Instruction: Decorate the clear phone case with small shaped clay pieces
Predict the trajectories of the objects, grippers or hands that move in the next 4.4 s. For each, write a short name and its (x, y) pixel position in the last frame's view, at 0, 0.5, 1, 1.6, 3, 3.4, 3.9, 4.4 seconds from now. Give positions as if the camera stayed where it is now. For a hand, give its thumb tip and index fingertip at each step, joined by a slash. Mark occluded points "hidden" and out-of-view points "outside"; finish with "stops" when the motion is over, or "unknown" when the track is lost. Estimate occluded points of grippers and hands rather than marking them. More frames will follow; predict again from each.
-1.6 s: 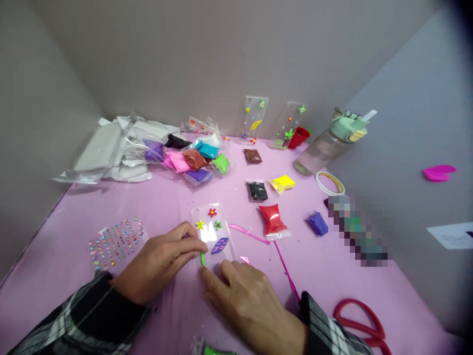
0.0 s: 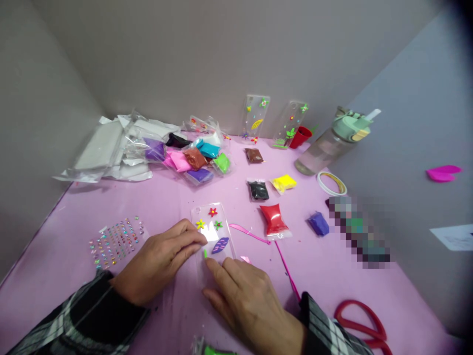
small green clay strip: (205, 253) (202, 257) (205, 261) (207, 257) (220, 268) (220, 271) (222, 270) (225, 270)
left hand: (199, 245)/(209, 249) (198, 251)/(205, 260) (201, 255)/(205, 263) (200, 252)/(213, 250) (218, 270)/(227, 270) (218, 272)/(228, 269) (217, 271)/(228, 275) (212, 273)/(230, 270)
right hand: (206, 289)/(205, 265) (206, 288)/(204, 264) (212, 283)/(209, 268) (219, 275)/(212, 268) (221, 272)/(218, 278) (223, 272)/(219, 279) (226, 267)/(222, 281) (222, 272)/(220, 278)

